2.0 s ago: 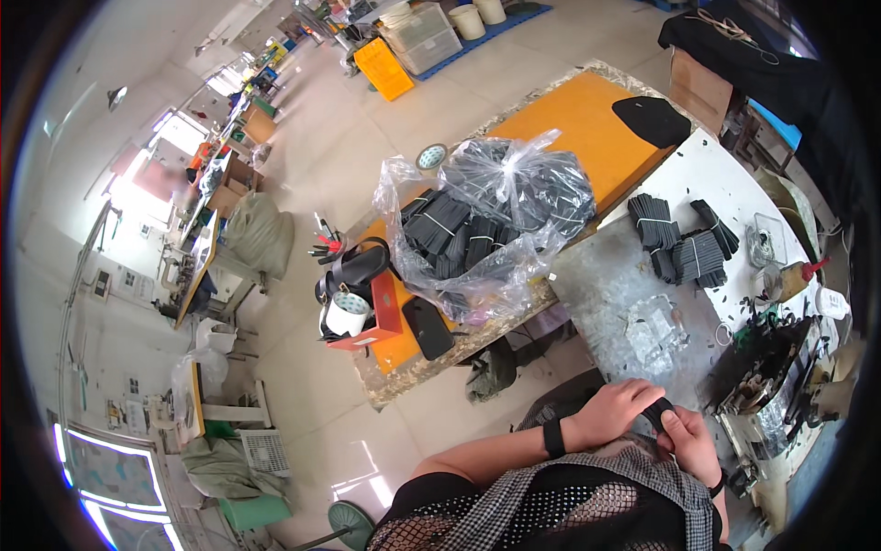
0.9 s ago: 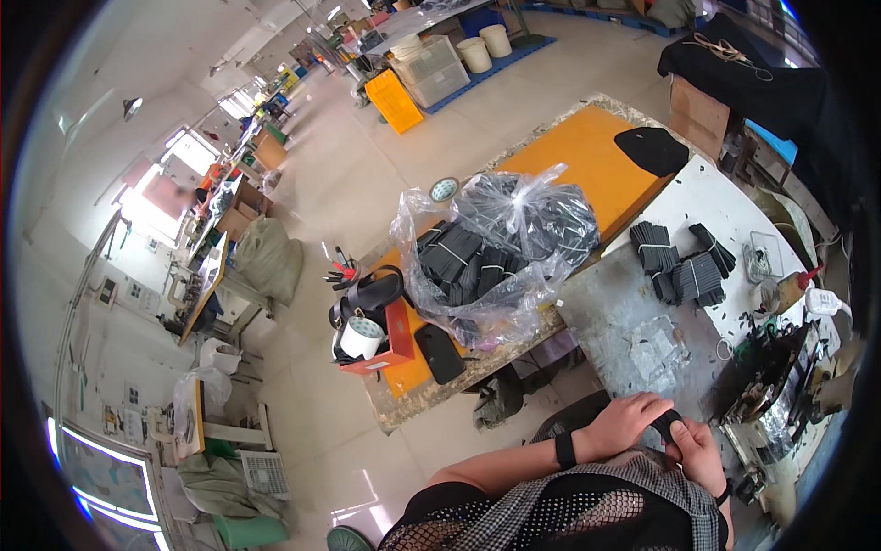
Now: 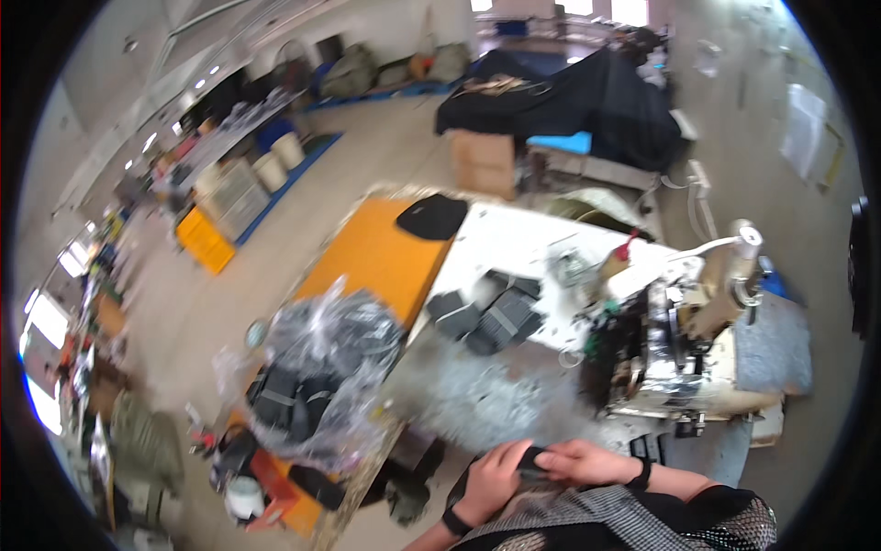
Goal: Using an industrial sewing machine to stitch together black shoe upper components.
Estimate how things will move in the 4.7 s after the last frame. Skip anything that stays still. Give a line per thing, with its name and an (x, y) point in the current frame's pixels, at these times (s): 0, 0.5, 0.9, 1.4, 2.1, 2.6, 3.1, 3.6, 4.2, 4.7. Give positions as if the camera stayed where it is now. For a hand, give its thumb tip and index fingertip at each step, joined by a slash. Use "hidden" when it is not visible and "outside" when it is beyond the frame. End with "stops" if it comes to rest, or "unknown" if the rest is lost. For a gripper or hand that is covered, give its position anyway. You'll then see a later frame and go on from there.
thick stack of black strips: (533, 461) (554, 446) (551, 448) (544, 448) (530, 462) (547, 453) (532, 457) (561, 449) (539, 457) (550, 453)
left hand: (515, 465)/(527, 439) (536, 451)/(542, 429) (536, 454)/(540, 432) (533, 453)/(534, 431) (513, 468)/(522, 445) (533, 459)/(536, 437) (513, 461)/(527, 438) (540, 452)/(545, 430) (523, 462)/(532, 438) (533, 459)/(546, 434)
right hand: (540, 458)/(551, 478) (559, 440)/(566, 460) (559, 443)/(565, 462) (550, 442)/(558, 462) (536, 460)/(552, 479) (556, 446)/(562, 463) (537, 455)/(546, 475) (568, 444)/(574, 463) (543, 455)/(553, 474) (558, 451)/(567, 468)

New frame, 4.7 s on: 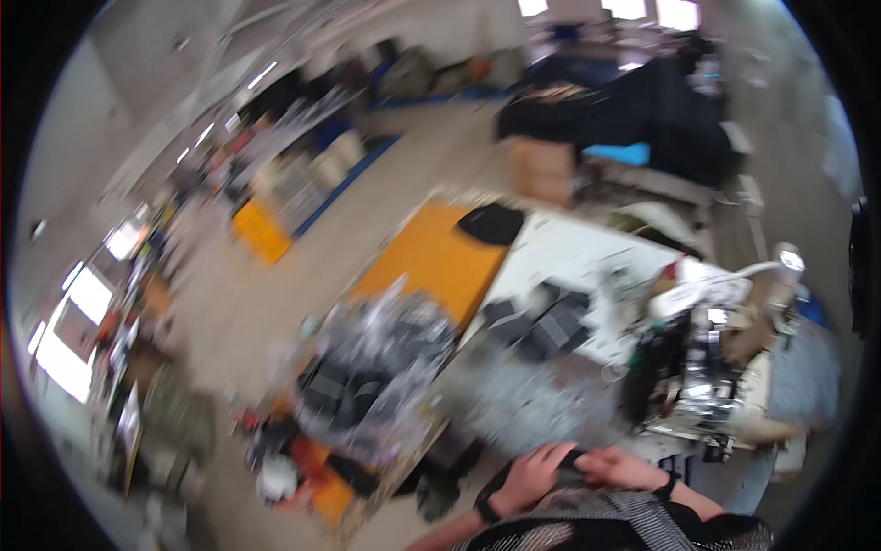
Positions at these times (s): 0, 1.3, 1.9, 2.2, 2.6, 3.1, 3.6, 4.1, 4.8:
thick stack of black strips: (573, 463) (660, 440) (679, 438) (683, 432) (682, 431) (688, 427) (692, 425) stops
left hand: (555, 466)/(571, 443) (647, 424)/(671, 413) (670, 418)/(689, 414) (670, 409)/(692, 409) (671, 412)/(690, 409) (672, 405)/(697, 406) (673, 404)/(699, 405) (678, 402)/(701, 402) (681, 405)/(703, 402)
right hand: (580, 461)/(587, 478) (671, 448)/(650, 464) (686, 452)/(663, 465) (689, 445)/(665, 460) (688, 446)/(663, 460) (693, 441)/(669, 455) (700, 438)/(677, 452) stops

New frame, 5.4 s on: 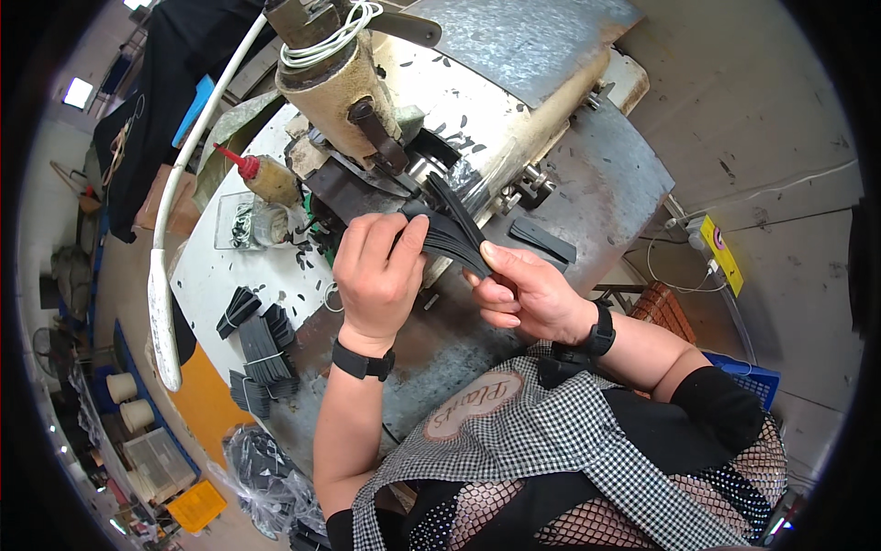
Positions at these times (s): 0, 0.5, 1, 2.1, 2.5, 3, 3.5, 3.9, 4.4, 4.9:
thick stack of black strips: (460, 238) (466, 232) (469, 232) (470, 233) (472, 233) (480, 228) (476, 226) (478, 218) (484, 216) (500, 207)
left hand: (408, 249)/(423, 220) (412, 242)/(429, 217) (410, 239)/(426, 211) (413, 240)/(422, 220) (411, 241)/(426, 219) (410, 240)/(423, 220) (409, 241)/(422, 220) (411, 238)/(426, 212) (413, 233)/(427, 214) (428, 230)/(435, 213)

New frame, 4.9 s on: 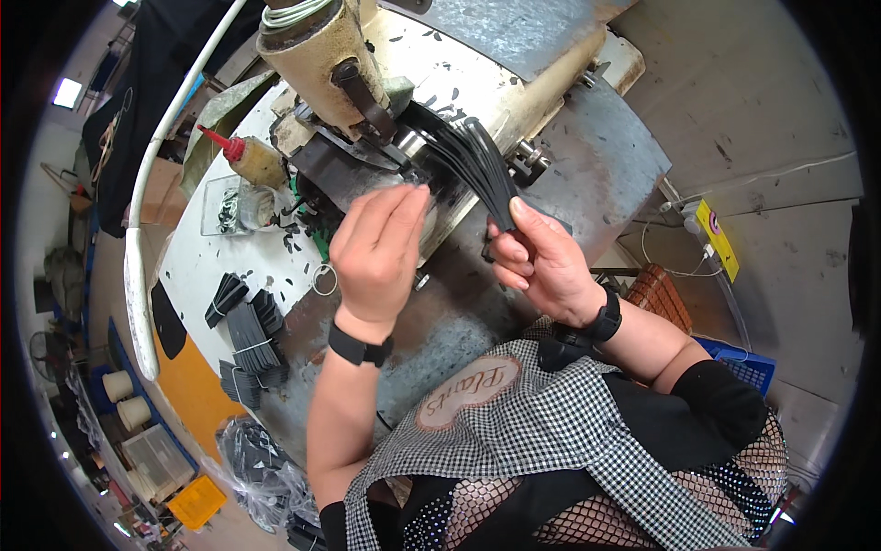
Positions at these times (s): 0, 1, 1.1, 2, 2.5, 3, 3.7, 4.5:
thick stack of black strips: (491, 183) (482, 267) (481, 266) (488, 284) (540, 272) (545, 210) (528, 220) (524, 222)
left hand: (415, 208)/(423, 189) (493, 267)/(481, 268) (491, 266)/(479, 269) (474, 247)/(506, 274) (509, 258)/(510, 245) (519, 275)/(500, 285) (517, 270)/(496, 279) (521, 268)/(499, 263)
right hand: (521, 198)/(498, 231) (524, 283)/(540, 330) (521, 282)/(539, 329) (542, 301)/(531, 292) (557, 260)/(538, 264) (555, 210)/(558, 215) (536, 221)/(535, 209) (535, 224)/(526, 206)

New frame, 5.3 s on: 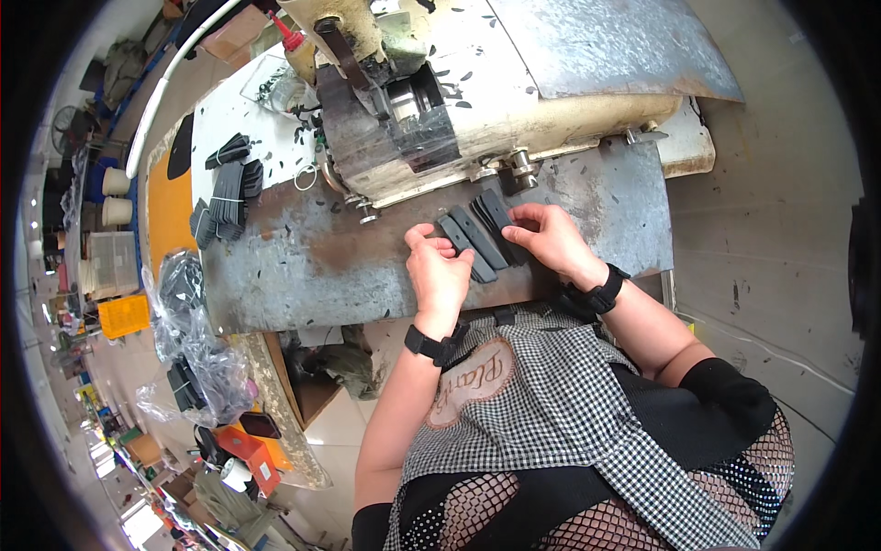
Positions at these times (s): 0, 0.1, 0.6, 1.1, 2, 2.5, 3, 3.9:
thick stack of black strips: (500, 227) (498, 228) (498, 227) (494, 223) (492, 230) (478, 225) (445, 249) (450, 251)
small stack of black strips: (467, 249) (468, 249) (485, 237) (494, 233) (493, 240) (457, 238) hidden hidden
small stack of black strips: (479, 238) (479, 238) (503, 240) hidden hidden hidden hidden hidden
left hand: (470, 251)/(431, 229) (469, 252)/(433, 229) (481, 243)/(453, 222) (489, 240)/(472, 218) (481, 247)/(468, 220) (462, 249)/(424, 225) (454, 277)/(421, 230) (459, 272)/(421, 234)
right hand: (506, 232)/(510, 219) (505, 232)/(509, 220) (504, 232)/(507, 220) (503, 233)/(502, 222) (493, 247)/(506, 226) (480, 248)/(492, 221) (478, 261)/(467, 228) (473, 267)/(437, 221)

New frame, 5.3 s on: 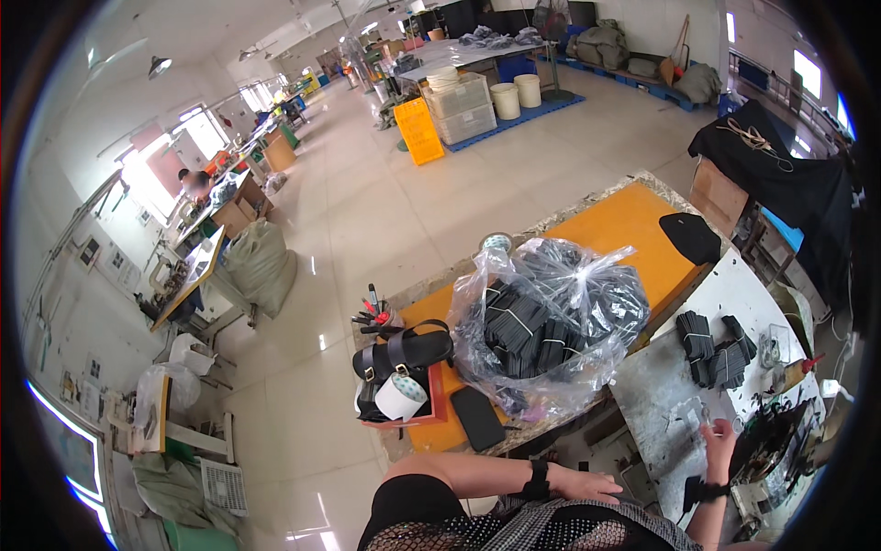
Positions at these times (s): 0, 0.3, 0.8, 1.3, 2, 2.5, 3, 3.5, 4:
thick stack of black strips: hidden hidden (623, 512) (616, 506) (624, 477) (663, 458) (663, 469) (595, 419) (517, 325)
white rubber band: hidden hidden hidden hidden (736, 430) (720, 454) (732, 448) (597, 429) (515, 334)
left hand: (609, 506)/(619, 493) (609, 511)/(622, 491) (617, 525)/(626, 504) (604, 518)/(613, 493) (612, 485)/(621, 466) (656, 456)/(661, 459) (658, 467)/(666, 463) (595, 427)/(588, 410) (510, 321)/(511, 324)
right hand: (701, 431)/(709, 425) (709, 420)/(714, 420) (718, 421)/(724, 421) (712, 420)/(720, 420) (718, 434)/(718, 437) (693, 458)/(692, 453) (709, 478)/(720, 426) (648, 499)/(649, 471) (632, 477)/(632, 454)

